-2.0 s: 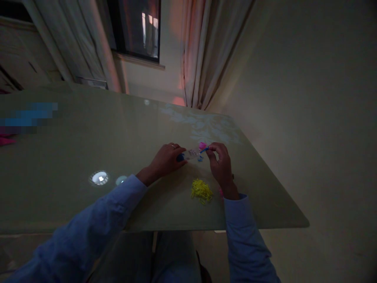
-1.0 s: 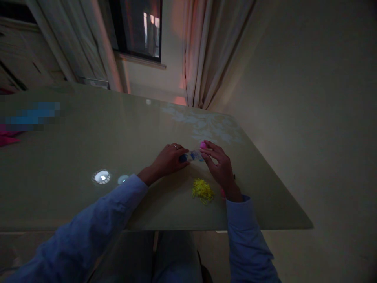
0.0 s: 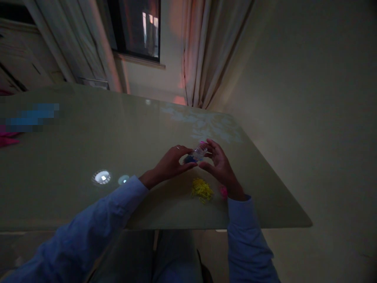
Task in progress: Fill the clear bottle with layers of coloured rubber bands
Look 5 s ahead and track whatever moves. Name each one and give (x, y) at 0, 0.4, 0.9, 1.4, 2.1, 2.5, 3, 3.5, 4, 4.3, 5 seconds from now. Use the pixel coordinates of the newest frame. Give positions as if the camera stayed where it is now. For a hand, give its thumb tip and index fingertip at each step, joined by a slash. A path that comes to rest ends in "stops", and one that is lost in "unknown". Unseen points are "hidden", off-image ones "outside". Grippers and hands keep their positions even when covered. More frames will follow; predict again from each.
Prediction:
clear bottle: (195, 156) (200, 156) (224, 151) (223, 151) (216, 153) (208, 154) (203, 158) stops
few blue rubber bands: (200, 158) (200, 158) (200, 158) (202, 157) (199, 152) (200, 144) hidden hidden hidden hidden hidden
left hand: (196, 165)/(195, 154) (198, 167)/(195, 153) (190, 159)/(192, 151) (198, 158)/(201, 157) (195, 151)/(195, 154) (195, 143)/(194, 145) (195, 154)/(194, 156) (194, 153)/(198, 153) (196, 151)/(198, 151) (197, 149)/(199, 148) (201, 171)/(201, 152)
right hand: (199, 163)/(205, 140) (198, 158)/(203, 149) (223, 144)/(229, 142) (222, 145)/(228, 142) (214, 147)/(219, 144) (201, 153)/(206, 146) (194, 158)/(197, 151) (193, 159)/(197, 150) (194, 159)/(197, 150) (195, 158)/(200, 149) (203, 151)/(204, 148)

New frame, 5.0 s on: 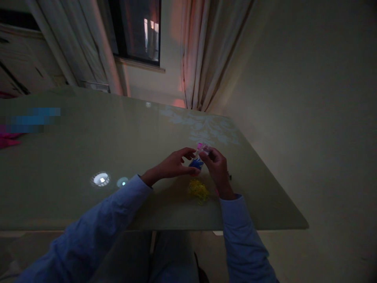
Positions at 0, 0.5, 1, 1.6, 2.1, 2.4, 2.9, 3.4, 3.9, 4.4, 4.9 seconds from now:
clear bottle: (199, 159) (199, 160) (197, 158) (176, 159) (174, 163) (173, 163) (172, 162) (171, 163) stops
left hand: (198, 172)/(198, 154) (199, 172)/(198, 153) (198, 166)/(197, 158) (176, 167)/(174, 156) (172, 169)/(173, 158) (171, 170)/(172, 159) (169, 170)/(170, 159) (170, 171)/(171, 160) stops
right hand: (199, 152)/(201, 149) (197, 154)/(200, 150) (197, 155)/(200, 146) (216, 145)/(212, 145) (223, 161)/(221, 158) (211, 181)/(213, 176) (203, 190)/(206, 183) (203, 187)/(202, 184) (204, 184)/(204, 182) (206, 181)/(204, 180) (207, 176)/(208, 177)

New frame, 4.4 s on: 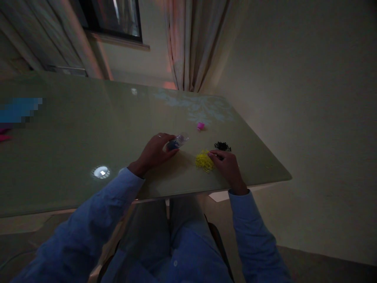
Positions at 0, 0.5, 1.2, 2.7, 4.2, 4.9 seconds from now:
clear bottle: (177, 143) (178, 142) (180, 145) (181, 149) (183, 143) (192, 144)
pinch of yellow rubber bands: (207, 155) (210, 149) (208, 140) (192, 144) (182, 144) hidden
left hand: (176, 149)/(175, 139) (177, 149)/(176, 140) (178, 151)/(179, 141) (181, 156)/(182, 146) (184, 152)/(186, 142) (184, 154)/(183, 141)
right hand: (209, 154)/(207, 154) (211, 149)/(210, 150) (210, 139)/(209, 144) (191, 145)/(191, 147) (183, 151)/(189, 131) (189, 145)/(193, 135)

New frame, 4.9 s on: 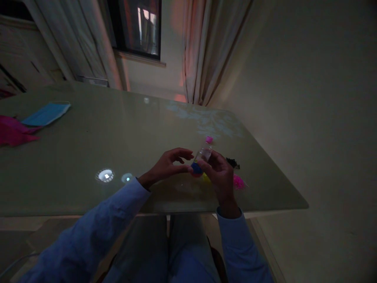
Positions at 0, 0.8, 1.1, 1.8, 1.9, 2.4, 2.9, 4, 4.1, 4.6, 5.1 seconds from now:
clear bottle: (201, 160) (232, 157) (234, 157) (228, 158) (228, 158) (227, 159) (224, 159) (211, 160) stops
pinch of yellow rubber bands: hidden hidden hidden hidden (208, 171) (207, 167) (204, 152) (206, 151) (206, 150) (206, 151) hidden
left hand: (193, 170)/(193, 155) (206, 184)/(208, 170) (207, 177)/(208, 170) (205, 171)/(206, 172) (205, 169)/(206, 172) (205, 162)/(203, 165) (207, 151)/(199, 158) (202, 149)/(201, 153) (203, 149)/(202, 153) (204, 152)/(203, 153) (204, 149)/(201, 149)
right hand: (199, 161)/(203, 151) (230, 156)/(236, 149) (230, 157)/(236, 150) (225, 158)/(232, 151) (225, 159)/(231, 151) (224, 159)/(230, 152) (220, 160)/(227, 153) (205, 161)/(209, 152) stops

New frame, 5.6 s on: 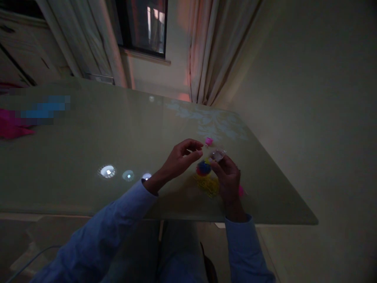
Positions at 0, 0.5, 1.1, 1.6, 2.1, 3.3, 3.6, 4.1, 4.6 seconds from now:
clear bottle: (210, 162) (209, 163) (210, 162) (204, 150) (202, 150) (203, 153) (205, 155) (201, 155) (204, 162)
pinch of yellow rubber bands: hidden hidden hidden hidden hidden hidden hidden (221, 168) (225, 159)
left hand: (203, 153)/(202, 148) (210, 175)/(210, 158) (208, 173)/(209, 159) (204, 163)/(202, 152) (201, 161)/(199, 151) (200, 162)/(199, 151) (200, 164)/(201, 154) (196, 162)/(198, 153) (197, 168)/(201, 159)
right hand: (211, 162)/(214, 153) (210, 164)/(212, 154) (212, 164)/(212, 153) (219, 170)/(219, 163) (217, 188)/(219, 180) (218, 180)/(217, 182) (218, 177)/(217, 179) (222, 170)/(222, 173) (225, 159)/(225, 162)

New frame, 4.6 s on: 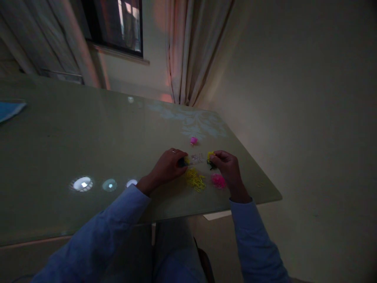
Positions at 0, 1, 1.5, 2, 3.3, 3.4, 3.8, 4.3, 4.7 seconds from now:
clear bottle: (191, 160) (189, 163) (191, 163) (194, 162) (204, 165) (211, 162) (214, 157) (206, 152) (207, 153)
pinch of yellow rubber bands: (210, 156) (201, 161) (202, 161) (196, 163) hidden hidden hidden hidden hidden
left hand: (185, 166)/(188, 157) (186, 169)/(189, 161) (189, 170)/(190, 161) (192, 171)/(190, 160) (195, 164)/(195, 160) (192, 161)/(192, 159) (180, 171)/(187, 166) (183, 173)/(189, 169) (184, 173)/(188, 172)
right hand: (209, 156)/(210, 158) (202, 162)/(200, 166) (205, 162)/(202, 164) (205, 160)/(205, 156) (203, 163)/(208, 152) (210, 159)/(216, 150) (213, 152)/(219, 146) (205, 151)/(211, 144) (206, 151)/(212, 145)

